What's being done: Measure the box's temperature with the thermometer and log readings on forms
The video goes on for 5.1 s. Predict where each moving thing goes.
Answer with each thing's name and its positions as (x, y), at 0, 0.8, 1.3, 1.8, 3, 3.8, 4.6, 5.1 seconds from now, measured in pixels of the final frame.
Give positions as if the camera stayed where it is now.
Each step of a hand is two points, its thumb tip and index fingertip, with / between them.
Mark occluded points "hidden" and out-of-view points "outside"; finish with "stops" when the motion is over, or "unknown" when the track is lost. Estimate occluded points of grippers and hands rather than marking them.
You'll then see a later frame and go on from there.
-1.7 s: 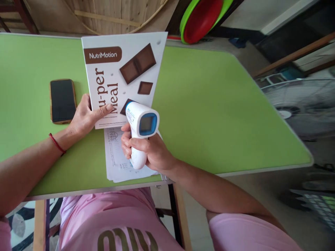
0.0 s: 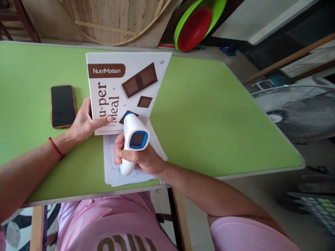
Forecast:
white NutriMotion meal box: (126, 91) (131, 92) (117, 70) hidden (119, 81) stops
white and blue infrared thermometer: (133, 139) (138, 139) (169, 117) (158, 122) (152, 126) stops
black pen: hidden hidden (129, 144) (129, 144) (164, 129) (154, 153) stops
left hand: (115, 121)/(106, 104) (115, 125)/(104, 103) (106, 112)/(91, 81) unknown
right hand: (114, 157)/(117, 145) (119, 159)/(120, 152) (144, 133)/(149, 121) (147, 128)/(158, 130) (144, 133)/(150, 120) (121, 149)/(125, 152) stops

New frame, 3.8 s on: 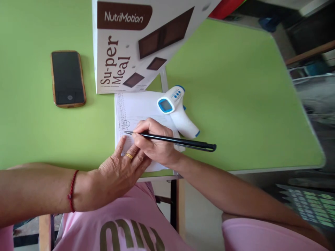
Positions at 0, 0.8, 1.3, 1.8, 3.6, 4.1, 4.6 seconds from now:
white NutriMotion meal box: (144, 40) (144, 40) (144, 40) (144, 40) (144, 40) (144, 40) (123, 14)
white and blue infrared thermometer: (177, 109) (177, 109) (177, 109) (177, 109) (177, 109) (177, 109) (193, 108)
black pen: (171, 140) (171, 140) (171, 140) (172, 140) (174, 145) (138, 132) (138, 132)
right hand: (131, 134)/(136, 138) (133, 133)/(138, 138) (133, 133)/(139, 139) (134, 133)/(140, 139) (139, 128)/(137, 130) (154, 110)/(143, 102) (167, 118)/(178, 112)

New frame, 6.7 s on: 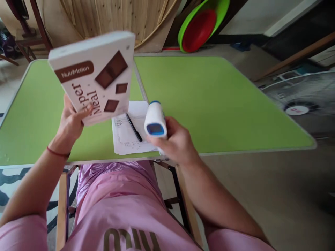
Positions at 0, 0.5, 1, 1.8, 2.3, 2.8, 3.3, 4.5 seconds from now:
white NutriMotion meal box: (96, 78) (125, 72) (130, 81) stops
white and blue infrared thermometer: (156, 122) (155, 115) (160, 118) stops
black pen: (134, 128) (134, 128) (136, 125) (151, 122) (147, 130) (148, 131) (149, 130) (156, 130)
left hand: (97, 108)/(84, 89) (118, 91)/(111, 78) (115, 106)/(105, 92) (120, 150)/(123, 140) (121, 149)/(124, 138) (121, 149)/(124, 139) (121, 149)/(124, 138) (124, 150)/(124, 138)
right hand: (144, 138)/(151, 127) (153, 126)/(156, 119) (134, 126)/(128, 120) (131, 130)/(132, 130) (128, 132)/(129, 134) (128, 133)/(130, 135) (128, 132)/(131, 135) (132, 131)/(134, 133)

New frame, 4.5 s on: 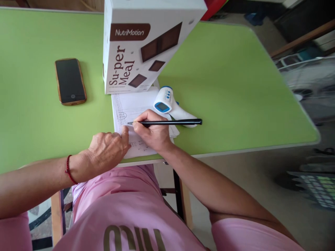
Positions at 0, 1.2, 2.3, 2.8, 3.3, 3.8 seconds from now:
white and blue infrared thermometer: (171, 106) (171, 106) (162, 103) (256, 170) (207, 176) (168, 180)
black pen: (164, 123) (161, 124) (135, 119) stops
right hand: (135, 122)/(137, 125) (133, 122)/(135, 126) (153, 114)/(159, 98) (201, 157)/(182, 129) unknown

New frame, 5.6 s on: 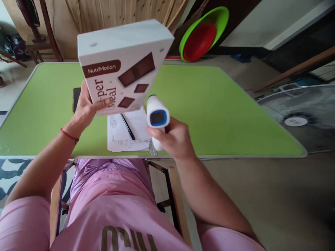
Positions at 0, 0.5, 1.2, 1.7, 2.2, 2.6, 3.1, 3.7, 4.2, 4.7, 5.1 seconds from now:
white NutriMotion meal box: (121, 70) (124, 74) (125, 77) stops
white and blue infrared thermometer: (157, 117) (146, 114) (150, 114) stops
black pen: (128, 126) (128, 126) (130, 126) (138, 126) (143, 125) (140, 128) (139, 129) (140, 129) stops
right hand: (143, 130)/(146, 126) (144, 122)/(148, 120) (128, 122)/(127, 119) (126, 125)/(126, 120) (122, 128)/(121, 128) (122, 129)/(122, 132) (120, 130)/(121, 132) (122, 130)/(123, 132) stops

